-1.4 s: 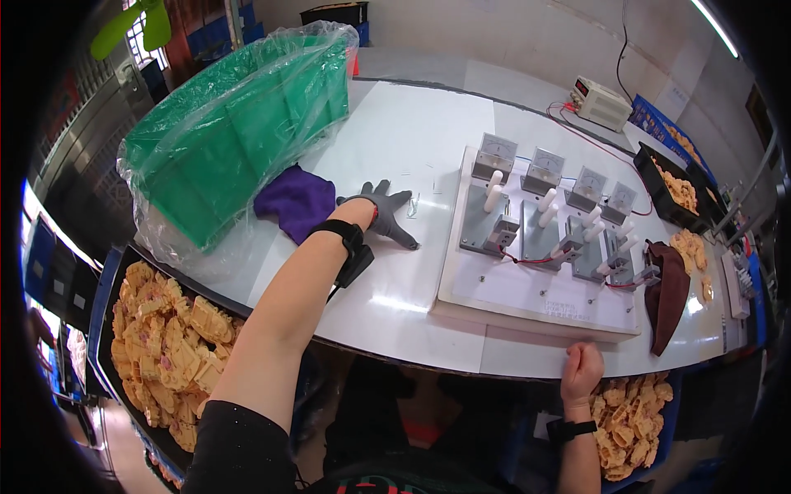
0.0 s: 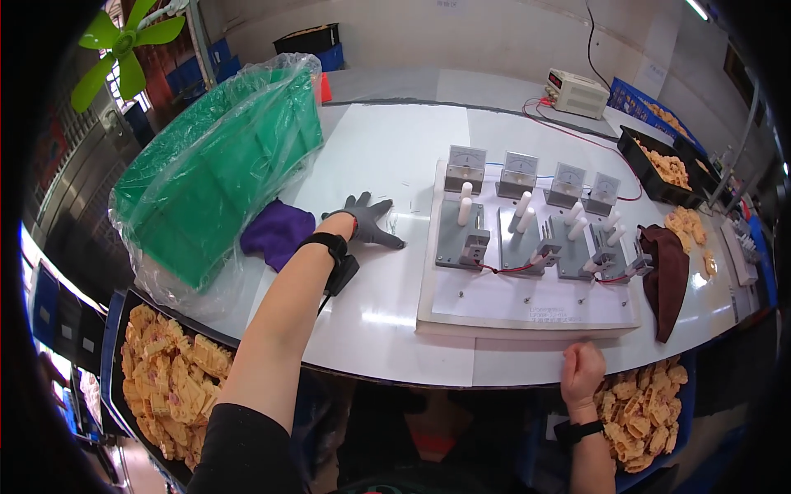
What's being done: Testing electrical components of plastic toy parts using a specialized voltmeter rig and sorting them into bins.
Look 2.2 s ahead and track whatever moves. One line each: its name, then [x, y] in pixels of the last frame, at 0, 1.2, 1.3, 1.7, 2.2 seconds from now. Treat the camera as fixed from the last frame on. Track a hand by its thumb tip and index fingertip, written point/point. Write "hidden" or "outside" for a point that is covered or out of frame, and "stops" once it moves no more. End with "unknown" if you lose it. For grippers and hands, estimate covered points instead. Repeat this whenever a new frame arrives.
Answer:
left hand: [398, 252]/[381, 201] [396, 277]/[379, 217] [395, 279]/[378, 221] [395, 280]/[380, 224] [394, 280]/[384, 226]

